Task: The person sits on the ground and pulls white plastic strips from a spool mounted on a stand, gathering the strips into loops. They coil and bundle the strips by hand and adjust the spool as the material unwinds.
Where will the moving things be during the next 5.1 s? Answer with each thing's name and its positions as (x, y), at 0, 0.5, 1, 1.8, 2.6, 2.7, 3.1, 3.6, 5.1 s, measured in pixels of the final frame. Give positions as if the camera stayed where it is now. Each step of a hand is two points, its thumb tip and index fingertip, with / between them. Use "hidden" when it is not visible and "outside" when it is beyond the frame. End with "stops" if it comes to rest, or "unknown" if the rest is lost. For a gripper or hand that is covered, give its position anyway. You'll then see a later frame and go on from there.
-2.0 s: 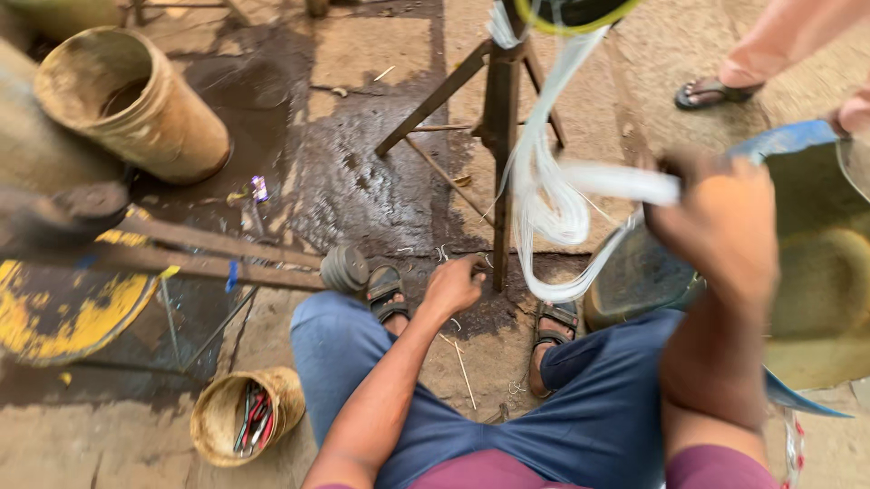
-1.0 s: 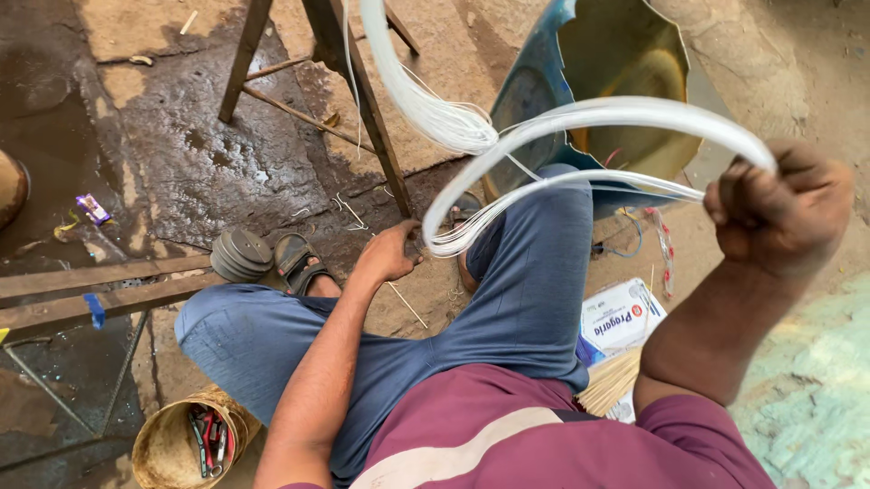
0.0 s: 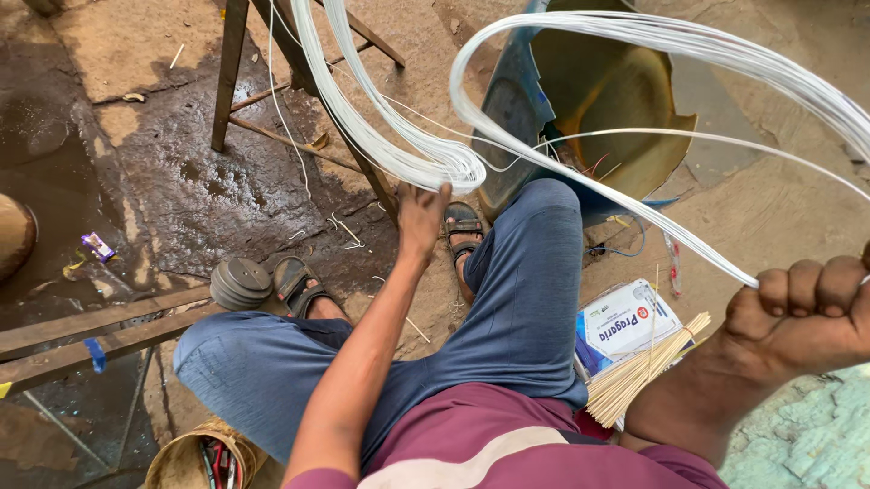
coil of white plastic strips: (652, 34) (639, 44) (627, 53) (566, 39) (582, 19) (582, 32) (596, 83) (524, 193) (489, 227)
left hand: (448, 186)/(409, 168) (363, 181)/(380, 184) (326, 139)/(372, 137) (287, 75)/(303, 71) (382, 124)/(372, 114) (393, 136)/(388, 127) (376, 192)/(401, 197) (326, 276)/(371, 254) (370, 292)/(389, 327)

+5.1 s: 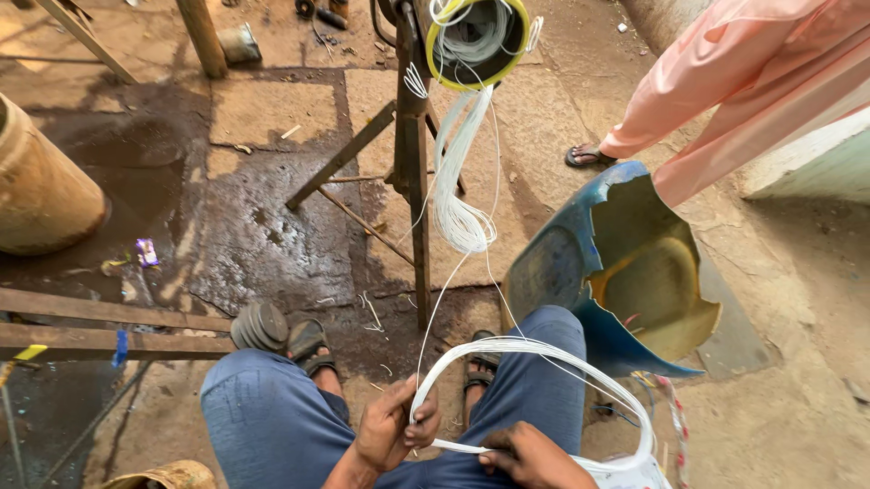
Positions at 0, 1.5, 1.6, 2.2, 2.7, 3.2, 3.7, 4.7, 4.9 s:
coil of white plastic strips: (530, 348) (519, 339) (524, 336) (536, 337) (536, 338) (536, 347) (532, 346) (551, 349) (566, 374)
left hand: (408, 374)/(415, 415) (394, 387)/(400, 425) (399, 388)/(405, 426) (422, 383)/(437, 410) (407, 381)/(435, 388) (409, 350)/(425, 362) (410, 352)/(430, 371) (424, 380)/(450, 413) (471, 451)/(476, 463)
right hand: (481, 458)/(479, 453) (473, 455)/(467, 439) (480, 453)/(471, 441) (439, 448)/(432, 440) (436, 415)/(428, 418) (423, 417)/(422, 415) (426, 414)/(421, 408) (483, 402)/(472, 375) (469, 441)/(452, 404)

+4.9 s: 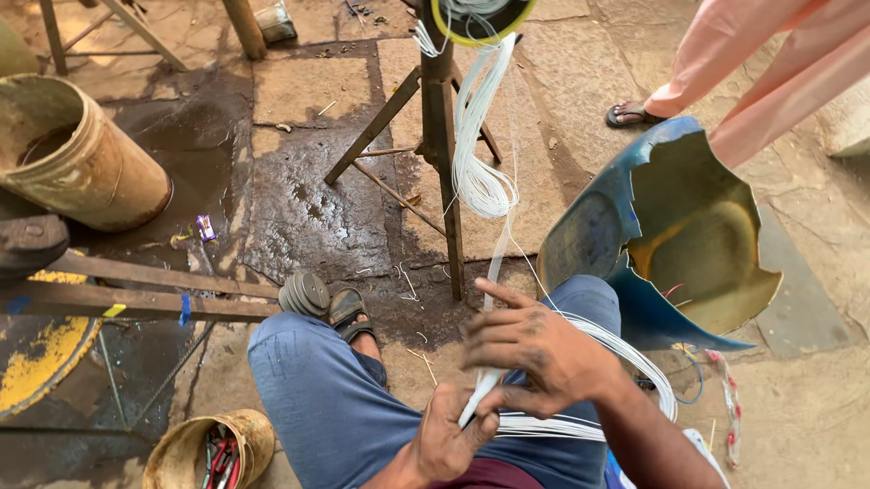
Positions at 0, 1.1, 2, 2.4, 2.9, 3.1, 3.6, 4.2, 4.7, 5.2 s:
coil of white plastic strips: (585, 340) (493, 383) (474, 354) (520, 327) (419, 349) (444, 355) (467, 357) (469, 384) (511, 349) (573, 344)
left hand: (488, 410)/(495, 422) (317, 459)/(321, 444) (306, 391)/(348, 392) (384, 417)/(431, 435) (238, 468)/(312, 480) (244, 454)/(310, 478) (294, 405)/(345, 439) (290, 364)/(318, 400) (458, 379)/(452, 422) (542, 374)/(515, 345)
right hand: (481, 399)/(465, 364) (551, 372)/(541, 333) (605, 344)/(615, 341) (423, 440)/(417, 366) (553, 391)/(542, 336) (590, 391)/(584, 343) (598, 397)/(595, 358) (612, 409)/(610, 386) (585, 408)/(579, 361) (617, 352)/(602, 330)

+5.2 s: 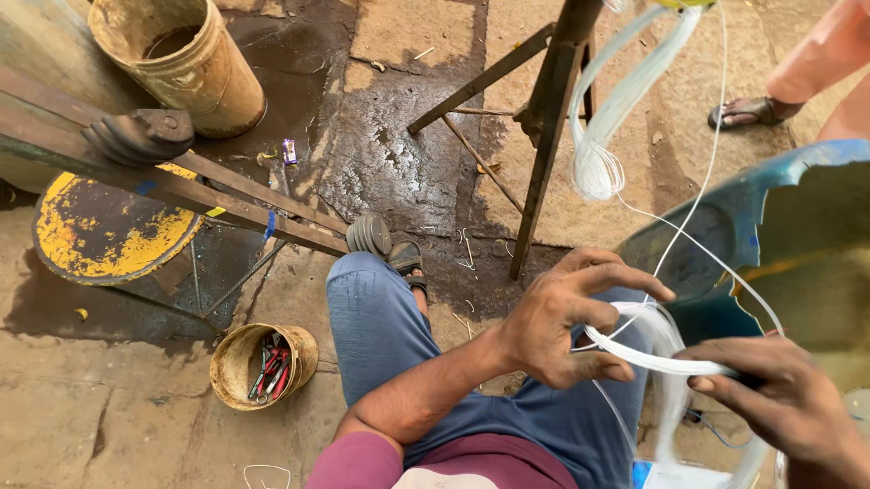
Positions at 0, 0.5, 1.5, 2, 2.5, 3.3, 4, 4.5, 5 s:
coil of white plastic strips: (659, 364) (619, 347) (602, 282) (613, 308) (595, 314) (595, 323) (539, 263) (497, 251) (484, 254)
left hand: (640, 390)/(609, 350) (546, 350)/(567, 332) (532, 232)/(561, 234) (487, 219)/(508, 252) (501, 225)/(530, 249) (509, 225)/(525, 251) (499, 163)/(497, 195) (448, 151)/(451, 178) (411, 151)/(407, 187)
right hand: (695, 382)/(683, 356) (651, 362)/(623, 285) (542, 314)/(518, 281) (540, 312)/(535, 266) (524, 292)/(541, 246) (515, 299)/(523, 261) (545, 309)/(561, 270) (551, 341)/(577, 283) (560, 354)/(584, 298)

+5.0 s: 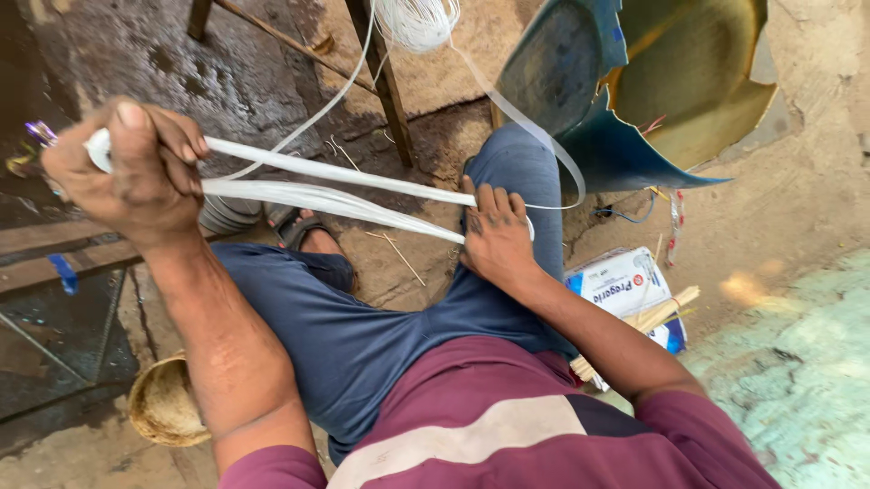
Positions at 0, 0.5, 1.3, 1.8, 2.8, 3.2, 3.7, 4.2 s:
coil of white plastic strips: (333, 190) (313, 198) (350, 183) (373, 167) (362, 159) (362, 181) (385, 170) (447, 177)
left hand: (112, 113)/(168, 158) (56, 128)/(122, 183) (91, 108)/(140, 175) (155, 71)/(191, 137) (169, 75)/(214, 104) (132, 98)/(181, 136) (184, 88)/(221, 112) (269, 93)/(312, 122)
right hand: (470, 242)/(470, 176) (475, 246)/(479, 216) (523, 240)/(518, 219) (536, 226)/(538, 209) (432, 214)/(428, 200) (508, 234)/(501, 206) (488, 225)/(499, 186) (334, 189)/(318, 138)

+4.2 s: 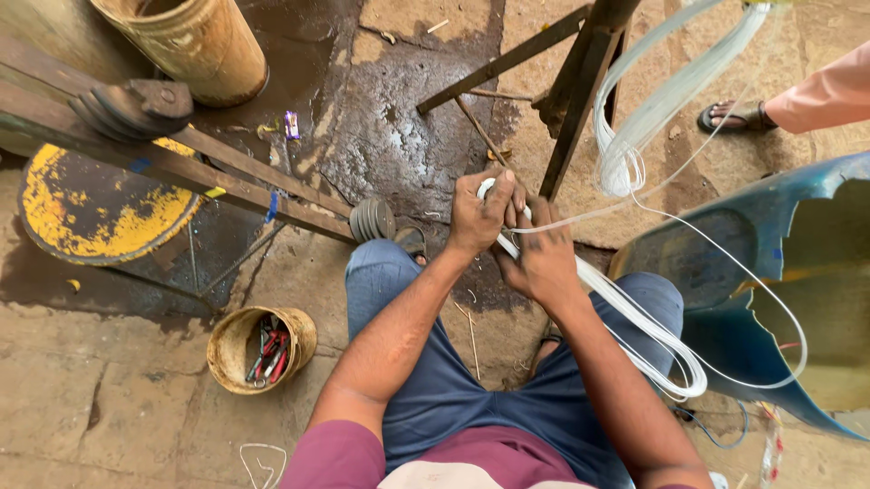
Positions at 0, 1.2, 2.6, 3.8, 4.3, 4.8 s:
coil of white plastic strips: (598, 288) (530, 255) (485, 235) (548, 264) (565, 293) (544, 264)
left hand: (511, 172)/(519, 202) (441, 132)/(446, 172) (418, 116)/(436, 146) (595, 283)/(554, 275) (581, 314)/(532, 308) (549, 276)/(533, 287)
right hand: (497, 252)/(512, 213) (621, 353)/(627, 306) (548, 298)/(550, 296) (616, 288)/(614, 262) (570, 322)/(588, 309) (555, 275)/(558, 259)

